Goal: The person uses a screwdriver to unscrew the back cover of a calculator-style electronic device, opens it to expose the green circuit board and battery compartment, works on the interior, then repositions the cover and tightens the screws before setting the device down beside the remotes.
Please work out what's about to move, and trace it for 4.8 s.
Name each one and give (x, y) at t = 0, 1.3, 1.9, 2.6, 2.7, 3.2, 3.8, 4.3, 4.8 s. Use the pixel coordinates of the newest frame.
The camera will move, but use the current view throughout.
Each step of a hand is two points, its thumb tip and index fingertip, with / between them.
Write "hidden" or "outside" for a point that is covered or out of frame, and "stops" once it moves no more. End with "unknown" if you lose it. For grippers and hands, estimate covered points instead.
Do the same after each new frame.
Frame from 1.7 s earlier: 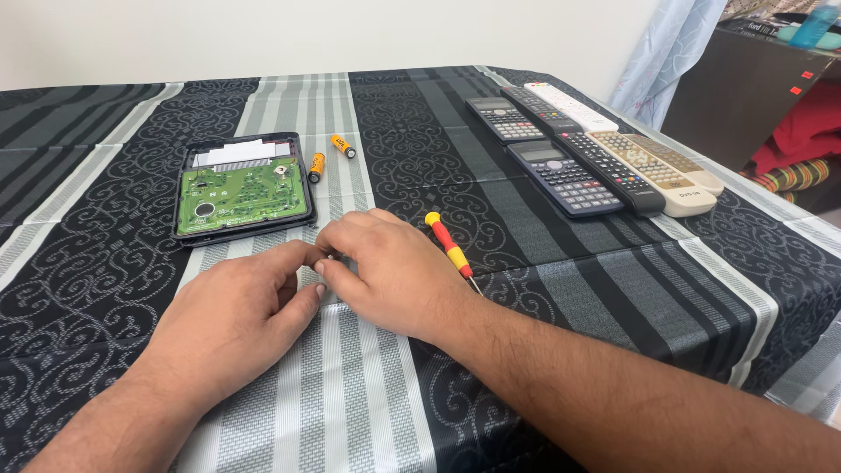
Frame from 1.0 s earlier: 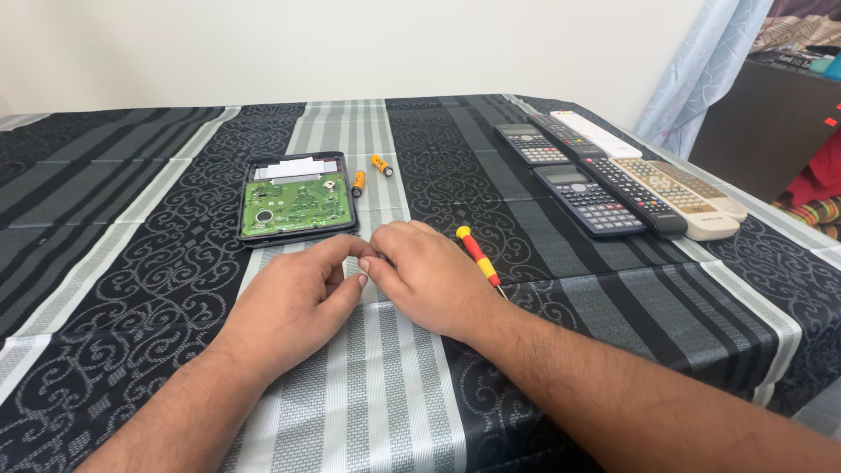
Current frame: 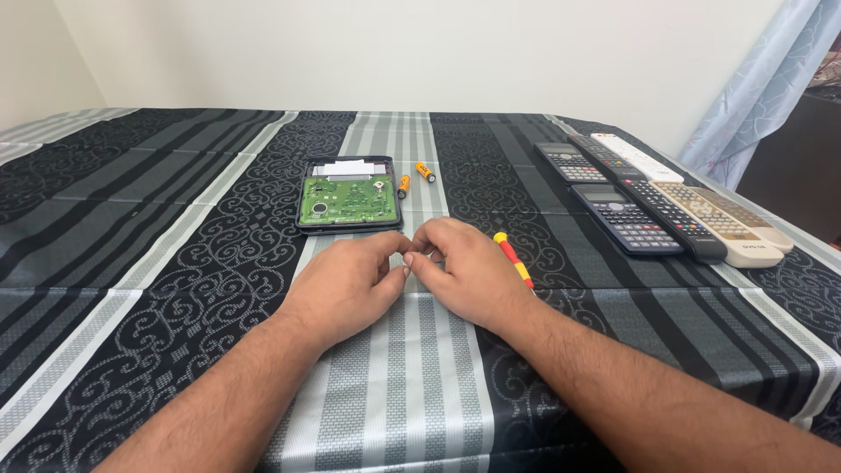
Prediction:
opened calculator with green circuit board: (348, 194) (348, 194) (351, 191) (356, 195) (367, 200) (409, 255) (418, 260) (416, 265) (408, 266)
left hand: (402, 270)/(406, 258) (291, 208)/(293, 205) (309, 203)/(298, 210) (297, 208)/(299, 215) (307, 214)/(304, 219) (354, 280)/(340, 271) (363, 281)/(345, 275) (358, 285)/(340, 281) (296, 271)/(323, 261)
right hand: (410, 259)/(420, 254) (409, 211)/(409, 195) (387, 215)/(393, 173) (407, 231)/(406, 206) (418, 238)/(416, 209) (463, 286)/(467, 270) (465, 285)/(478, 255) (467, 282)/(476, 254) (464, 286)/(468, 254)

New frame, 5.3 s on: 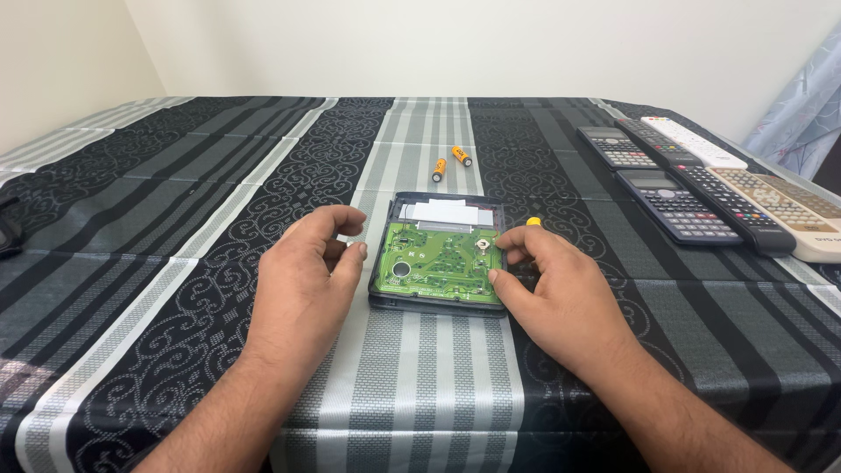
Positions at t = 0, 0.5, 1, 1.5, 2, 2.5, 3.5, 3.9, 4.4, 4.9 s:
opened calculator with green circuit board: (439, 254) (440, 255) (442, 258) (442, 261) (444, 261) (443, 254) (441, 247) (439, 241) (430, 239) (425, 245)
small silver button cell: hidden hidden hidden hidden (457, 256) (449, 268) (430, 296) stops
left hand: (355, 252)/(359, 224) (411, 223)/(413, 199) (460, 241)/(452, 236) (452, 247)/(462, 238) (456, 241)/(454, 244) (443, 261)/(458, 252) (410, 239)/(427, 219) (381, 241)/(394, 218) (400, 273)/(405, 238) (442, 310)/(416, 292)
right hand: (491, 275)/(502, 246) (492, 273)/(501, 245) (498, 276)/(504, 252) (496, 276)/(500, 248) (494, 276)/(499, 251) (491, 278)/(495, 243) (450, 341)/(423, 323) (458, 347)/(422, 333) (506, 255)/(488, 241) (484, 278)/(473, 258)

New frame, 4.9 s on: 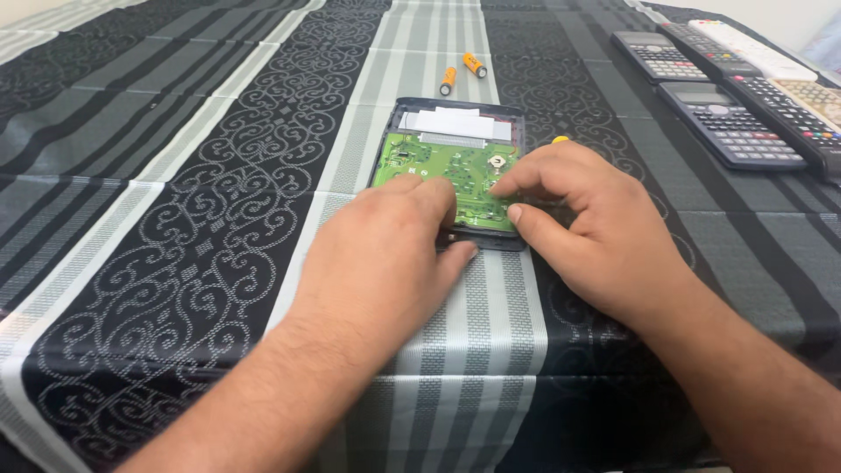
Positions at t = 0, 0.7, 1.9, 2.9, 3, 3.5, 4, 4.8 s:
opened calculator with green circuit board: (449, 172) (465, 168) (464, 170) (473, 192) (473, 190) (477, 186) (484, 185) (493, 193)
small silver button cell: (451, 236) hidden hidden hidden hidden (530, 202) hidden hidden
left hand: (465, 252)/(435, 230) (460, 230)/(445, 223) (412, 120)/(407, 114) (507, 158)/(503, 96) (515, 169)/(511, 106) (527, 201)/(528, 129) (457, 260)/(461, 167) (470, 197)/(464, 172)
right hand: (518, 215)/(505, 191) (523, 223)/(513, 206) (524, 222)/(519, 186) (528, 212)/(522, 163) (526, 219)/(520, 174) (534, 206)/(535, 192) (584, 167)/(587, 156) (552, 183)/(548, 165)

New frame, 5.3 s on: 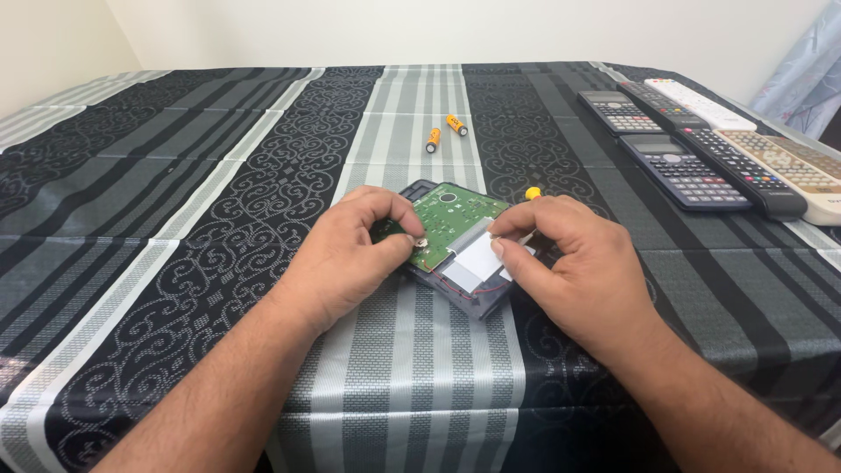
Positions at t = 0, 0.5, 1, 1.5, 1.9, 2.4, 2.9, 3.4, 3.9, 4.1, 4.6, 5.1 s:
opened calculator with green circuit board: (455, 244) (448, 245) (447, 246) (450, 253) (442, 257) (443, 257) (446, 261) (444, 262) (445, 262) (460, 258) (465, 253) (476, 257)
red and yellow screwdriver: (534, 194) (534, 194) (534, 194) (534, 194) (534, 194) (534, 194) (534, 194) (534, 194) (534, 194) (534, 194) (571, 180) (588, 157)
left hand: (407, 243)/(417, 236) (420, 254)/(423, 241) (418, 254)/(421, 241) (415, 257)/(417, 226) (414, 258)/(415, 225) (414, 259)/(415, 232) (421, 259)/(401, 179) (417, 259)/(410, 192) (419, 262)/(418, 225) (419, 262)/(424, 236) (427, 255)/(425, 247) (461, 280)/(450, 237)
right hand: (500, 244)/(500, 230) (453, 228)/(448, 218) (447, 237)/(437, 235) (434, 245)/(424, 244) (433, 252)/(429, 246) (432, 251)/(425, 239) (434, 246)/(417, 236) (435, 252)/(424, 244) (433, 252)/(411, 225) (509, 164)/(500, 148) (577, 195)/(572, 172) (576, 141)/(543, 169)

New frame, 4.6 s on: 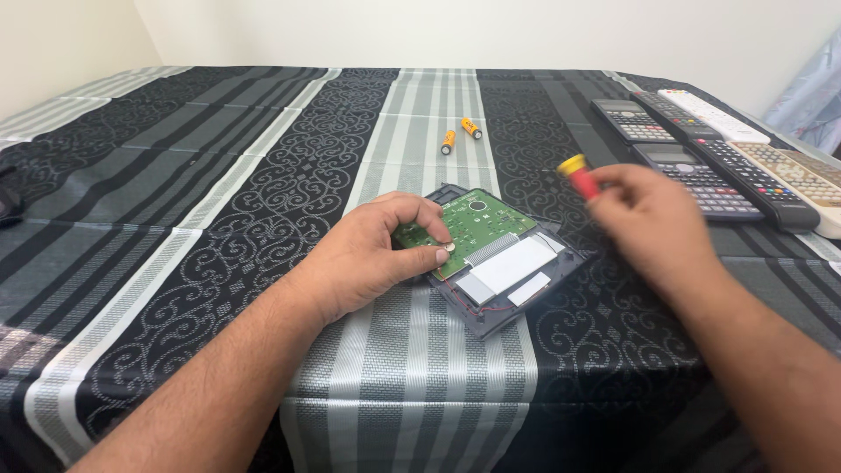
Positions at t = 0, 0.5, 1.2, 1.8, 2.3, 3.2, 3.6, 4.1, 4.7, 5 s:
opened calculator with green circuit board: (484, 255) (494, 259) (489, 263) (488, 264) (487, 265) (487, 265) (500, 261) (498, 261) stops
red and yellow screwdriver: (587, 188) (608, 166) (579, 242) (581, 259) (580, 274) (582, 261) (572, 222) (582, 227) stops
left hand: (446, 256)/(444, 248) (479, 281)/(469, 240) (466, 284)/(470, 263) (469, 283)/(473, 266) (468, 281)/(474, 267) (466, 282)/(459, 267) (489, 289)/(462, 231) (476, 280)/(466, 235) (471, 281)/(481, 261) (470, 281)/(477, 267)
right hand: (593, 203)/(588, 180) (596, 151)/(562, 176) (541, 236)/(536, 245) (540, 246)/(538, 258) (536, 264)/(537, 271) (538, 240)/(530, 252) (541, 233)/(533, 217) (555, 232)/(546, 232) stops

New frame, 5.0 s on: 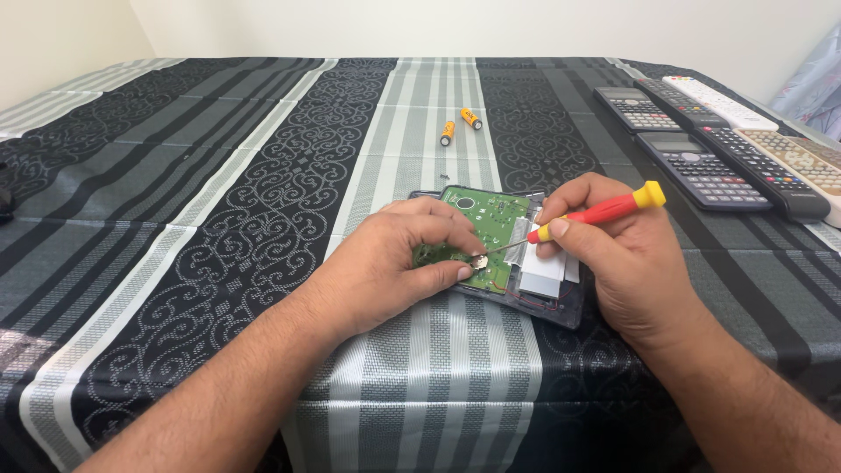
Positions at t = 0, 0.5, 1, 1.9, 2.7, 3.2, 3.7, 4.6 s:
left hand: (470, 275)/(477, 261) (466, 279)/(466, 268) (485, 275)/(479, 258) (484, 276)/(480, 257) (480, 278)/(471, 265) (480, 277)/(467, 268) (479, 277)/(469, 258) (485, 300)/(469, 262)
right hand: (557, 224)/(549, 221) (561, 215)/(556, 208) (554, 222)/(550, 224) (555, 225)/(546, 237) (551, 215)/(544, 226) (550, 219)/(542, 227) (549, 220)/(540, 230) (572, 220)/(560, 241)

